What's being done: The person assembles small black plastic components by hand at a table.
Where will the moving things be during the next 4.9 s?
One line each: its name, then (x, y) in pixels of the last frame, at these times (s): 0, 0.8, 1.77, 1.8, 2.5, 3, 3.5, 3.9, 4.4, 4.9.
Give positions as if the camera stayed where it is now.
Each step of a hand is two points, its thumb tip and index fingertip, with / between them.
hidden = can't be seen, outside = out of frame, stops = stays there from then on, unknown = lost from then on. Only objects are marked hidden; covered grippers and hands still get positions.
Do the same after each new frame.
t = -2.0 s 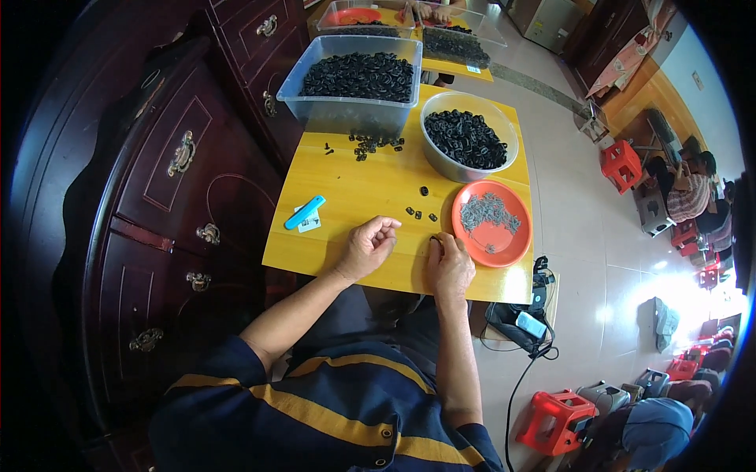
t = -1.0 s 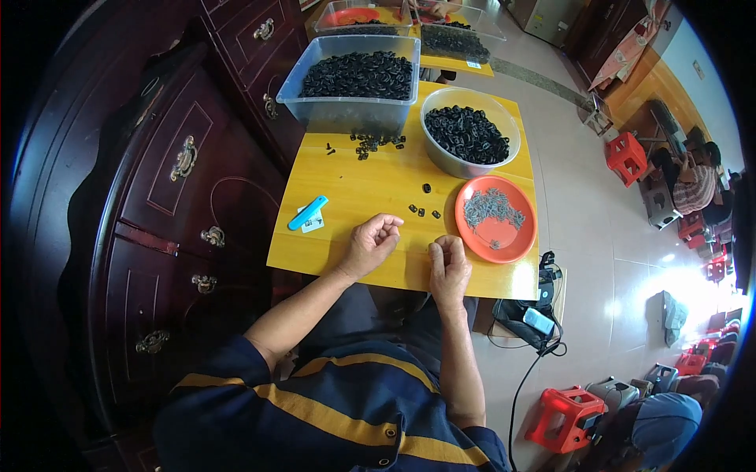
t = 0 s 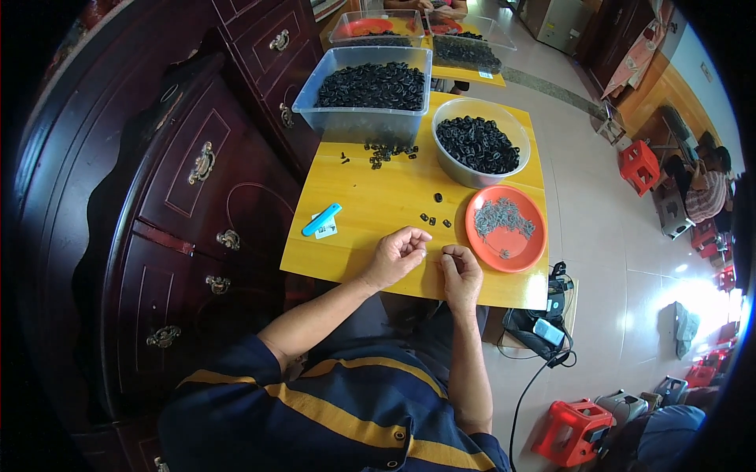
left hand: (423, 251)/(428, 240) (428, 251)/(433, 240) (432, 253)/(436, 242) (431, 253)/(436, 241) (444, 255)/(448, 243) (433, 242)/(439, 231) (434, 249)/(444, 235) stops

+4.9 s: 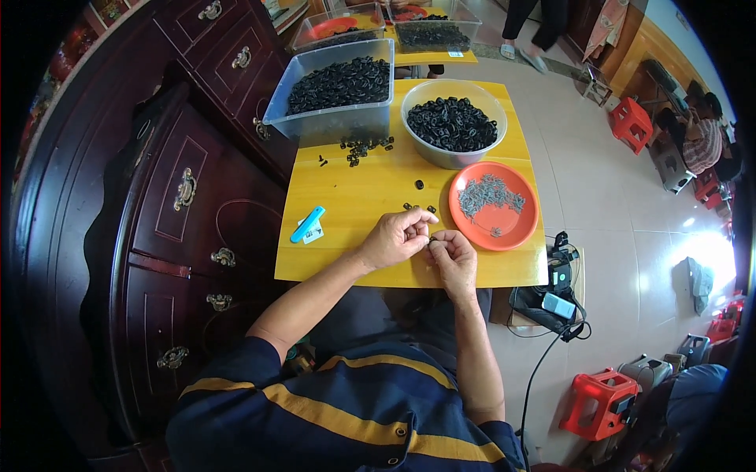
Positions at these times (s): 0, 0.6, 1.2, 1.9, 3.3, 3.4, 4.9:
small black oval plastic piece: (419, 184) (420, 184) (430, 208) (434, 231) stops
left hand: (424, 237)/(432, 222) (418, 185)/(424, 175) (425, 212)/(427, 203) (430, 236)/(438, 227) (427, 239)/(430, 228) stops

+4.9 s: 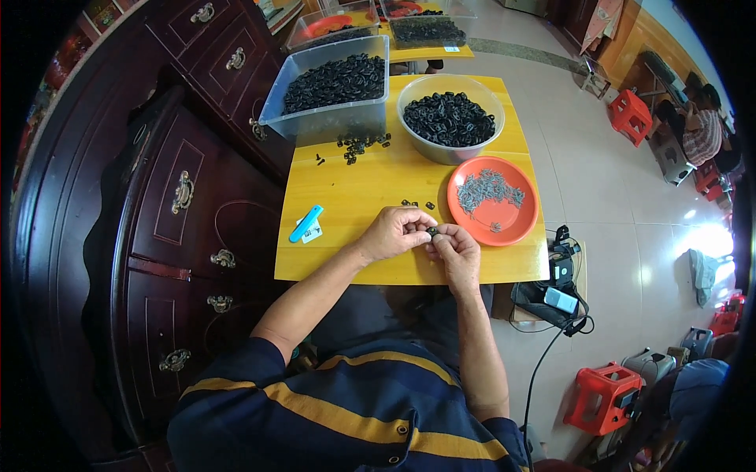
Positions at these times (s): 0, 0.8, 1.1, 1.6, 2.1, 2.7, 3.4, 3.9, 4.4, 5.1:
left hand: (428, 236)/(433, 228) (445, 236)/(448, 218) (443, 237)/(446, 220) (443, 236)/(445, 223) (443, 234)/(444, 223) (443, 233)/(445, 224) (444, 235)/(446, 224) (441, 235)/(443, 224) (428, 235)/(430, 228) (424, 241)/(428, 202)
right hand: (438, 235)/(436, 229) (452, 227)/(445, 228) (455, 227)/(446, 228) (453, 225)/(444, 229) (453, 226)/(445, 231) (454, 225)/(447, 231) (452, 227)/(447, 231) (451, 225)/(443, 230) (442, 232)/(437, 240) (447, 238)/(440, 241)

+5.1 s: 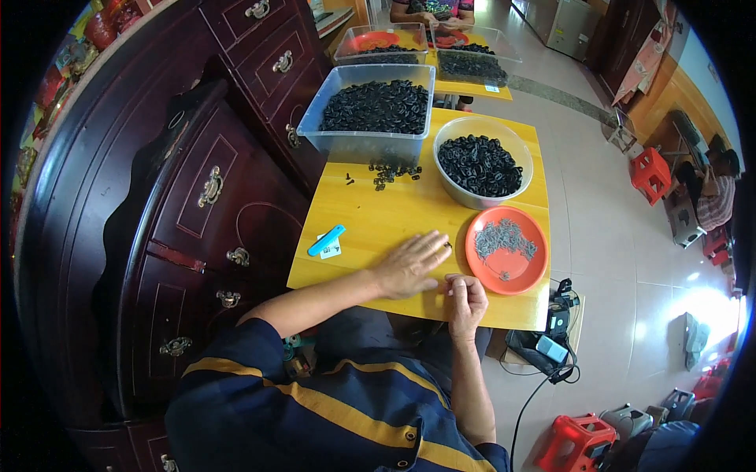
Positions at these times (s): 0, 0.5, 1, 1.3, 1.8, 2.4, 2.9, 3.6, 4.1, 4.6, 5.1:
left hand: (437, 279)/(448, 243) (419, 248)/(424, 203) (413, 253)/(419, 212) (426, 225)/(425, 189) (432, 214)/(425, 180) (412, 204)/(388, 177) (403, 223)/(385, 194) (438, 206)/(429, 175) (432, 202)/(425, 173) (476, 159)/(468, 132) (493, 165)/(479, 141)

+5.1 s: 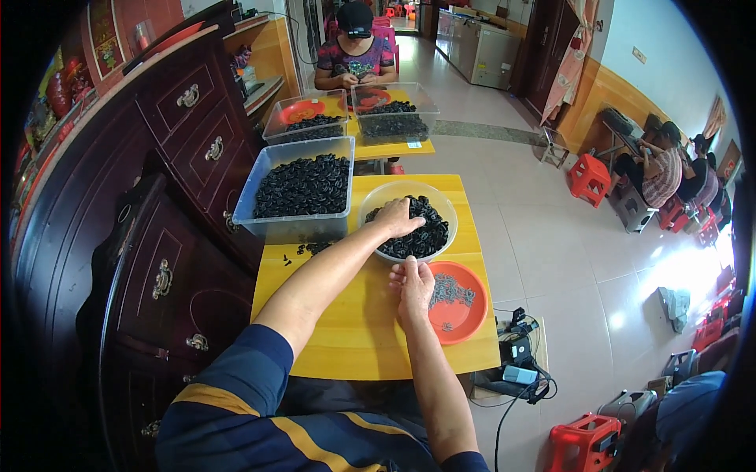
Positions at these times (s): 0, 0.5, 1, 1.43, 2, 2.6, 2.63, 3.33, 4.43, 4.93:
handful of black plastic pieces: hidden hidden hidden hidden hidden (429, 232) (429, 232) (402, 218) (373, 324) (371, 322)
left hand: (422, 222)/(405, 201) (437, 239)/(437, 207) (440, 245)/(450, 222) (443, 247)/(448, 234) (442, 248)/(443, 240) (440, 240)/(429, 236) (439, 238)/(428, 235) (421, 213)/(418, 224) (377, 309)/(374, 297) (352, 289)/(361, 287)
right hand: (411, 256)/(404, 265) (410, 257)/(403, 266) (410, 257)/(403, 267) (411, 257)/(406, 266) (411, 257)/(407, 267) (412, 258)/(407, 268) (412, 258)/(407, 268) (416, 273)/(409, 279) (412, 331)/(408, 335) (409, 327)/(406, 330)

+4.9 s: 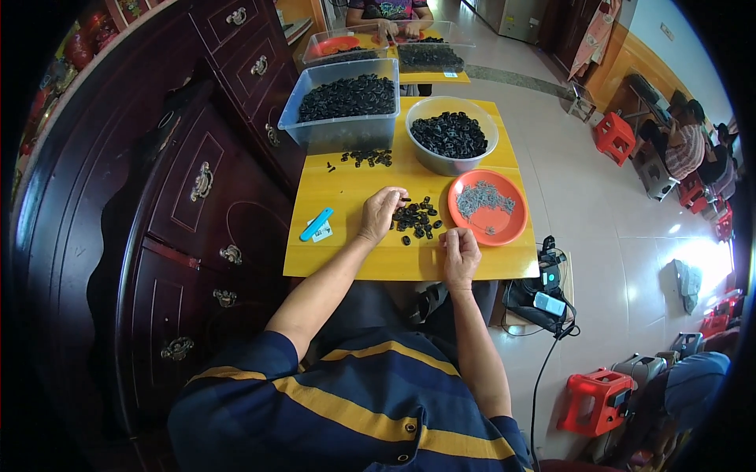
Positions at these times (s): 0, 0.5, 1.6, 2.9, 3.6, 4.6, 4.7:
left hand: (397, 191)/(404, 192) (396, 197)/(404, 192) (432, 239)/(426, 236) (468, 223)/(467, 222) (479, 216)/(478, 210) (422, 252)/(424, 243) (422, 251)/(424, 242)
right hand: (452, 230)/(449, 235) (453, 231)/(449, 236) (451, 242)/(447, 246) (449, 253)/(450, 248) (449, 251)/(447, 249) (434, 249)/(431, 251) (435, 248)/(431, 251)

